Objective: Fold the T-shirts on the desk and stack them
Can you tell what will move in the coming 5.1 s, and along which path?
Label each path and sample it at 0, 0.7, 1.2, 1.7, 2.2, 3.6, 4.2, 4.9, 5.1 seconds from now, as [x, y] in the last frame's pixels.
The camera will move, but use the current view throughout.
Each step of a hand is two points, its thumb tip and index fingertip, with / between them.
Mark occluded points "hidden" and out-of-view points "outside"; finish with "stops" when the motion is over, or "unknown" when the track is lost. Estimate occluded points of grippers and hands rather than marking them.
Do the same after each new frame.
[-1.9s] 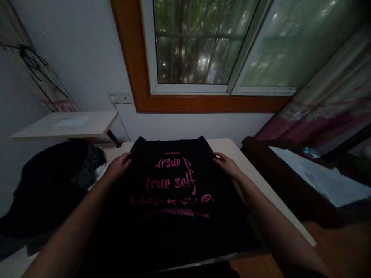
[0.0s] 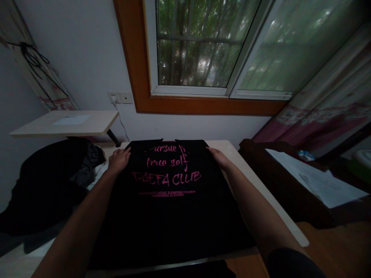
left hand: [130, 154]/[130, 148] [116, 182]/[113, 167] [113, 199]/[116, 179] [102, 218]/[112, 189] unknown
right hand: [208, 148]/[204, 148] [220, 176]/[223, 166] [223, 184]/[222, 169] [232, 199]/[222, 179] [229, 180]/[226, 178] [207, 168]/[209, 161] [207, 163]/[208, 156] [206, 154]/[207, 150] [205, 153]/[207, 150]

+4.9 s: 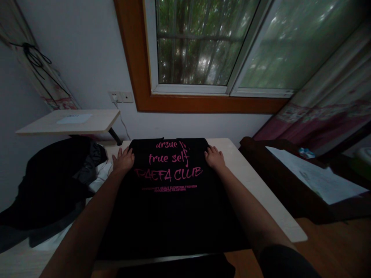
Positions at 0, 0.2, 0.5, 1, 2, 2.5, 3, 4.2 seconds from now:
left hand: [133, 154]/[132, 148] [133, 153]/[132, 147] [133, 152]/[132, 146] [131, 160]/[130, 154] [120, 192]/[125, 183] [105, 216]/[115, 195] [102, 222]/[112, 208] [143, 169]/[142, 161]
right hand: [206, 152]/[208, 148] [206, 151]/[207, 147] [205, 149]/[206, 146] [209, 154]/[210, 150] [225, 181]/[228, 171] [235, 205]/[223, 183] [243, 207]/[232, 188] [196, 164]/[197, 157]

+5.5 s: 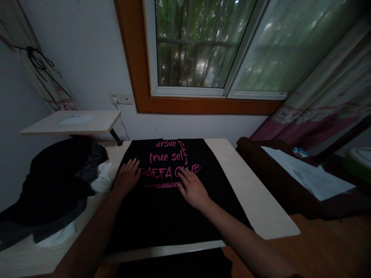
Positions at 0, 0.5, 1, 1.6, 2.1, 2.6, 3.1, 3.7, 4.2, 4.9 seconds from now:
black T-shirt with pink lettering: [170, 186] [170, 186] [170, 186] [171, 186] [171, 186] [170, 187] [156, 190] stops
left hand: [140, 170]/[139, 162] [140, 172]/[137, 163] [140, 172]/[138, 163] [139, 172]/[139, 164] [139, 172]/[139, 164] [139, 172]/[139, 164] [139, 172]/[139, 165] [153, 180]/[153, 170] [138, 181]/[141, 168] [146, 201]/[153, 194]
right hand: [179, 185]/[178, 174] [210, 171]/[211, 164] [215, 168]/[215, 162] [218, 174]/[220, 165] [221, 179]/[219, 180] [215, 167]/[214, 167] [153, 177]/[149, 174] [179, 167]/[176, 167] [181, 167]/[178, 164] [179, 148]/[177, 144]

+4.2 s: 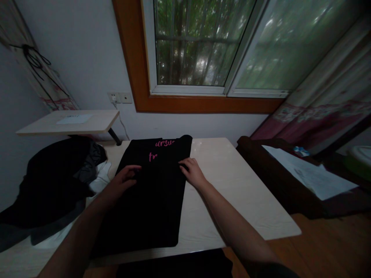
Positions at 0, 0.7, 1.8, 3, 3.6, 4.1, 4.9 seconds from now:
black T-shirt with pink lettering: [152, 190] [153, 189] [153, 189] [143, 189] [164, 186] [165, 186] [168, 194]
left hand: [137, 181]/[140, 169] [145, 202]/[153, 195] [150, 190]/[150, 195] [115, 190]/[112, 177] [141, 201]/[147, 193] [139, 207]/[144, 188] [137, 192]/[139, 179]
right hand: [181, 167]/[178, 164] [179, 147]/[177, 143] [185, 134]/[186, 135] [166, 171]/[165, 159] [186, 168]/[186, 160] [184, 186]/[182, 176] [192, 177]/[189, 169]

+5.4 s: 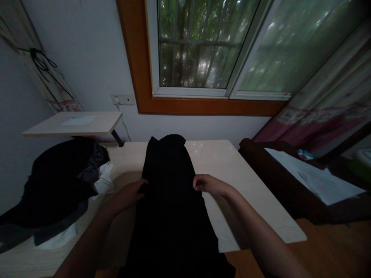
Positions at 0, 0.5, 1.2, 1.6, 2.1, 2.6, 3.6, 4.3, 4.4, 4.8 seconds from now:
left hand: [141, 197]/[149, 185] [142, 200]/[147, 194] [160, 174]/[165, 165] [164, 178]/[171, 170] [160, 178]/[166, 169] [158, 177]/[160, 174] [147, 177]/[144, 170] [148, 172]/[148, 165] [149, 168]/[149, 161] [149, 154]/[148, 148]
right hand: [198, 191]/[195, 189] [198, 201]/[200, 201] [172, 153]/[164, 149] [170, 153]/[167, 154] [182, 152]/[177, 150] [183, 146]/[178, 144] [159, 152]/[152, 150] [184, 162]/[183, 156] [186, 162]/[183, 157] [187, 163]/[184, 157]

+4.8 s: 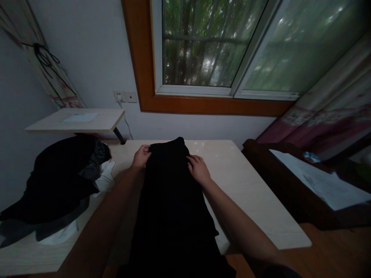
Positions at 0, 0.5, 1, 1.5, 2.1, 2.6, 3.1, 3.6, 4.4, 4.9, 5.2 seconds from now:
left hand: [151, 153]/[150, 147] [152, 154]/[147, 148] [153, 154]/[149, 146] [153, 148]/[148, 143] [153, 155]/[149, 147] [150, 148]/[147, 142] [149, 173]/[146, 174] [147, 182]/[143, 185] [144, 208]/[148, 189] [152, 180]/[156, 170] [159, 171]/[161, 162]
right hand: [189, 163]/[186, 157] [190, 163]/[187, 157] [190, 158]/[187, 158] [189, 152]/[187, 147] [191, 158]/[187, 158] [188, 152]/[185, 150] [189, 162]/[187, 155] [190, 169]/[186, 162] stops

